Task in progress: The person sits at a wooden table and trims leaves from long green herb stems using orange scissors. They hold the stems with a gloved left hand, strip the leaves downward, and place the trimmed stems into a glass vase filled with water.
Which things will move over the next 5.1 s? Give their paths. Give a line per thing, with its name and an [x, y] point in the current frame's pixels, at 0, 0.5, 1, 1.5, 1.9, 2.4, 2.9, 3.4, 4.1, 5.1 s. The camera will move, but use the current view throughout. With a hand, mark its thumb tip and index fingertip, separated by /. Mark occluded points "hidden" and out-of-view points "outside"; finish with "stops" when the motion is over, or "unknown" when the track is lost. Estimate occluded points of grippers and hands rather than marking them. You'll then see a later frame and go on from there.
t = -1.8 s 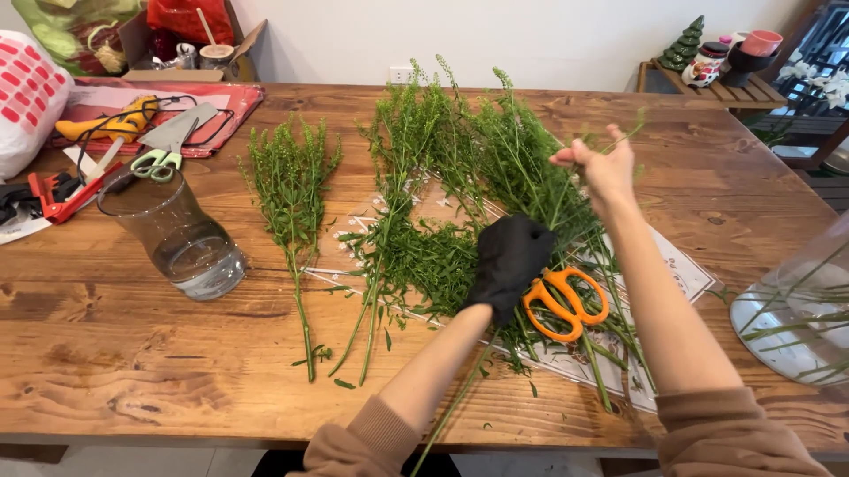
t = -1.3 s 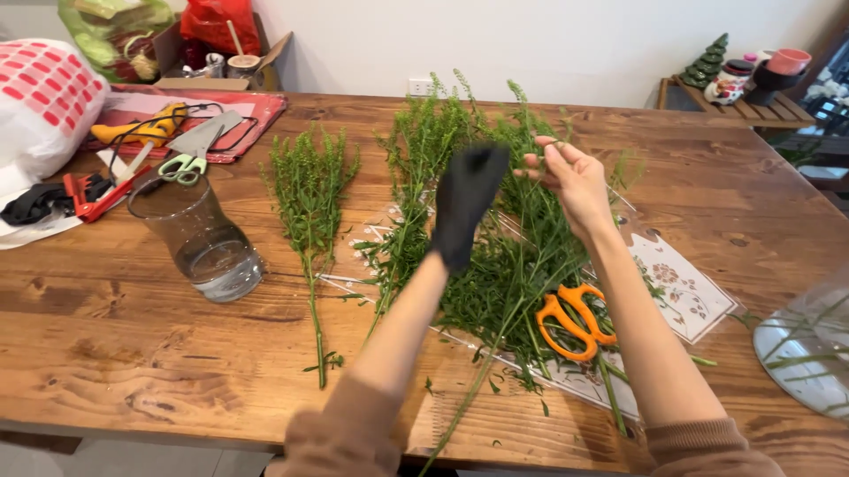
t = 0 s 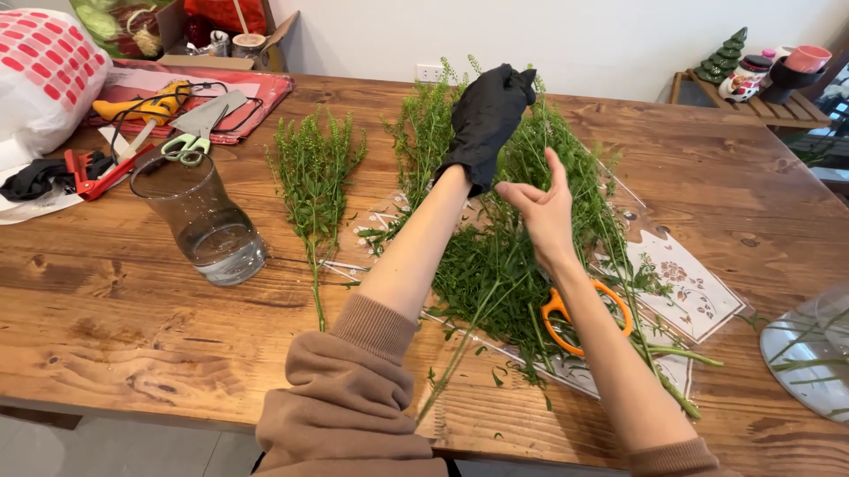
long green branching herb stem: [509, 261] [477, 269] [474, 262] [475, 258] [475, 259] [480, 261] [478, 256] [481, 265] [457, 262] [460, 263]
left hand: [533, 65]/[530, 97] [440, 106]/[419, 88] [544, 221]/[530, 209] [534, 169]/[538, 176] [530, 177]/[536, 189] [510, 239]/[500, 243] [490, 228]/[479, 223] [442, 212]/[442, 207] [485, 262]/[484, 244] [474, 279]/[461, 289]
right hand: [498, 188]/[550, 149] [580, 224]/[592, 206] [570, 175]/[581, 170] [545, 147]/[579, 144] [538, 154]/[563, 135] [560, 155]/[585, 148] [576, 167]/[583, 169] [500, 175]/[537, 145] [508, 185]/[517, 176] [537, 184]/[563, 170]

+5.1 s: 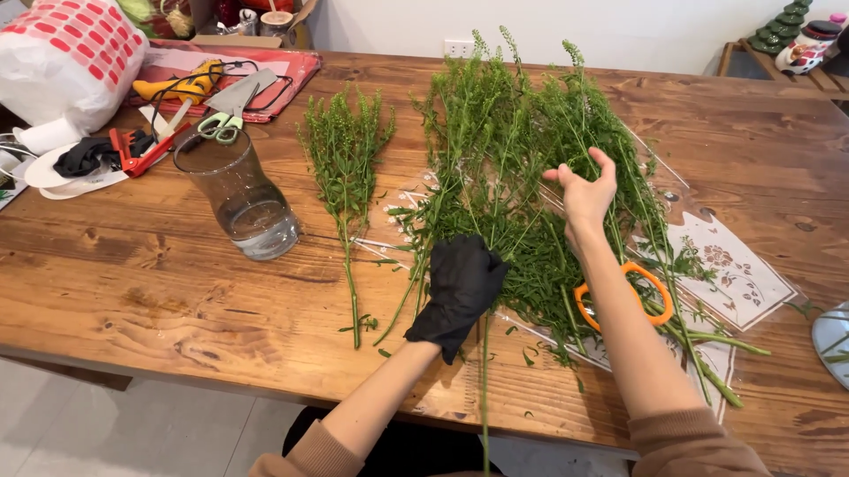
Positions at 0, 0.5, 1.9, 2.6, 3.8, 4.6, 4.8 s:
long green branching herb stem: [490, 245] [500, 235] [495, 215] [507, 223] [505, 213] [528, 209] [527, 207]
left hand: [504, 262]/[491, 271] [522, 141]/[516, 138] [497, 149]/[499, 146] [513, 123]/[523, 125] [508, 114]/[489, 118] [416, 40]/[409, 55] [448, 107]/[440, 112]
right hand: [573, 164]/[600, 150] [553, 151]/[579, 117] [569, 85]/[571, 83] [519, 98]/[542, 56] [560, 129]/[584, 121] [541, 246]/[567, 209] [540, 239]/[563, 205]

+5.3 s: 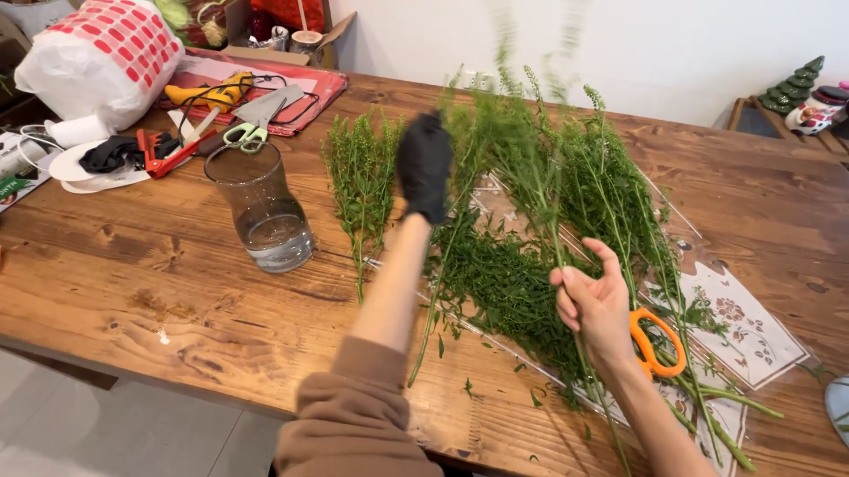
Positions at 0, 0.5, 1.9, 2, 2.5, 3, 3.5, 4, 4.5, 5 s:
long green branching herb stem: [554, 238] [558, 249] [558, 255] [559, 254] [556, 257] [565, 258] [542, 254] [560, 221] [551, 239] [564, 239]
left hand: [444, 123]/[451, 129] [501, 139]/[465, 89] [495, 143]/[494, 167] [460, 130]/[467, 154] [504, 157]/[483, 169] [446, 153]/[456, 136] [534, 209]/[524, 227] [447, 118]/[459, 112] [558, 227]/[546, 214] [578, 255]/[565, 234]
right hand: [568, 272]/[586, 241] [571, 284]/[581, 251] [587, 313]/[589, 276] [593, 320]/[592, 279] [594, 336]/[589, 294] [598, 326]/[593, 280] [563, 307]/[562, 269] [573, 252]/[568, 229] [562, 260]/[577, 248] [573, 257]/[583, 248]

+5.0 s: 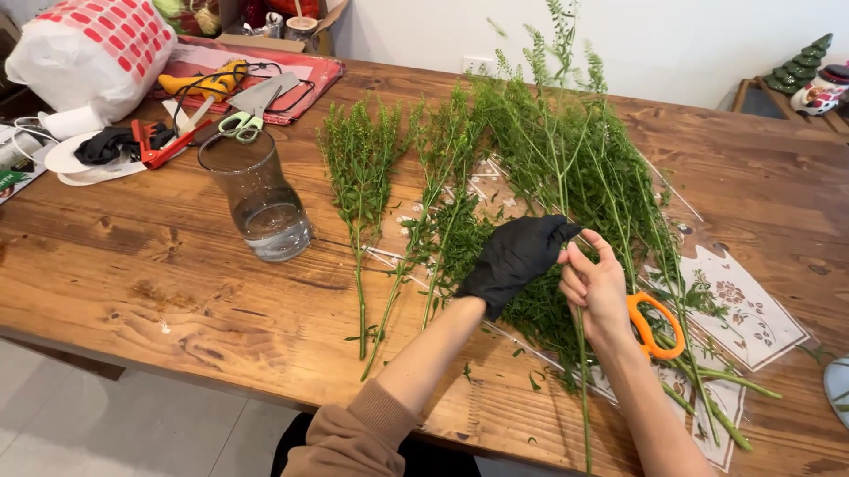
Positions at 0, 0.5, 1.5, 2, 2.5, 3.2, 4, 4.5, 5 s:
long green branching herb stem: [565, 225] [559, 240] [555, 260] [561, 257] [558, 262] [562, 251] [560, 258] [583, 263] [573, 264]
left hand: [580, 241]/[567, 220] [563, 214]/[550, 219] [520, 189]/[492, 170] [514, 178]/[511, 184] [508, 169]/[509, 180] [550, 225]/[548, 219] [513, 177]/[484, 142] [431, 161]/[434, 158] [541, 193]/[529, 160]
right hand: [574, 243]/[585, 234] [575, 269]/[577, 251] [581, 307]/[583, 283] [590, 321]/[588, 296] [584, 321]/[583, 295] [583, 310]/[583, 285] [584, 326]/[594, 300] [606, 325]/[620, 301] [593, 321]/[613, 293]

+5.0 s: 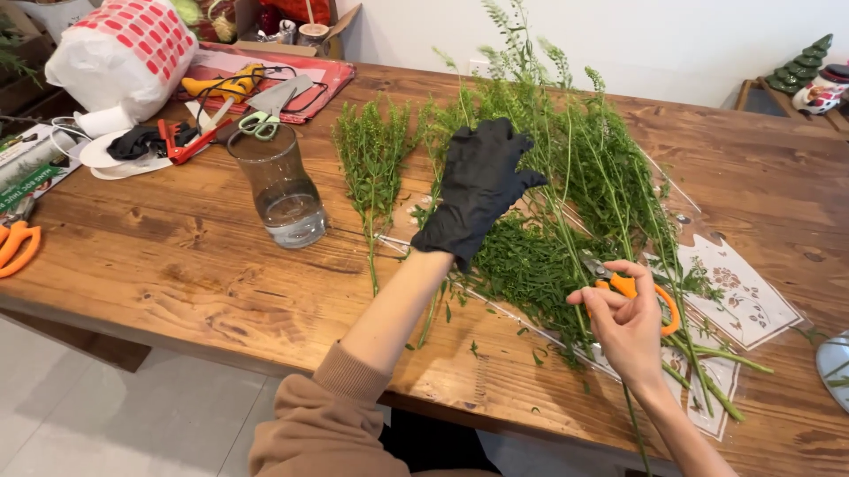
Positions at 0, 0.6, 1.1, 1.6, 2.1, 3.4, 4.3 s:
long green branching herb stem: [569, 241] [578, 245] [571, 238] [576, 242] [580, 239] [552, 245] [563, 241]
left hand: [539, 176]/[527, 145] [482, 154]/[476, 151] [478, 133]/[480, 139] [507, 160]/[501, 101] [458, 92]/[447, 108] [496, 134]/[496, 136] [439, 108]/[447, 131]
right hand: [588, 293]/[606, 267] [600, 288]/[613, 264] [597, 295]/[609, 272] [602, 294]/[617, 274] [606, 296]/[621, 275] [584, 309]/[594, 286] [598, 313]/[614, 289]

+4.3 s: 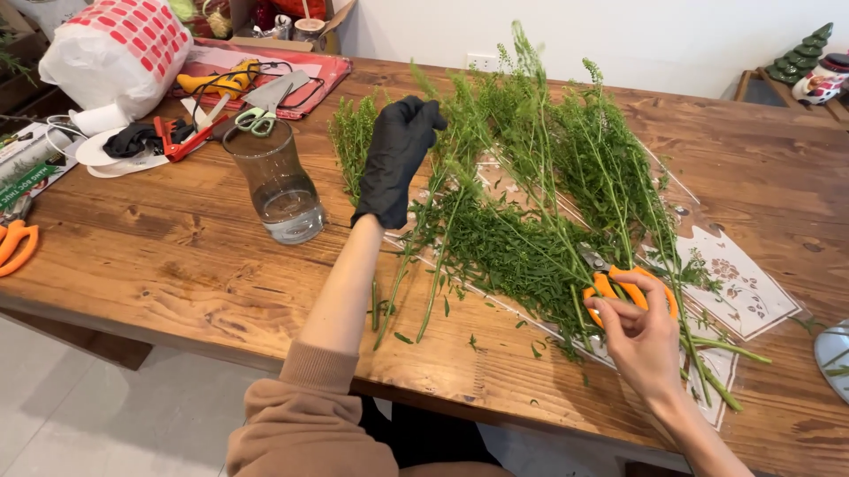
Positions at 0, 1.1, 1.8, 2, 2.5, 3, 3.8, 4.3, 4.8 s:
left hand: [436, 102]/[445, 125] [403, 74]/[409, 72] [421, 73]/[432, 82] [502, 142]/[506, 121] [530, 175]/[517, 174] [528, 189]/[524, 173] [553, 221]/[543, 205] [501, 189]/[498, 186] [482, 126]/[460, 91]
right hand: [596, 306]/[612, 281] [604, 313]/[621, 285] [599, 304]/[615, 278] [597, 303]/[613, 278] [599, 300]/[609, 278] [595, 293]/[607, 273] [601, 292]/[612, 268] [604, 287]/[609, 259] [612, 292]/[619, 260]

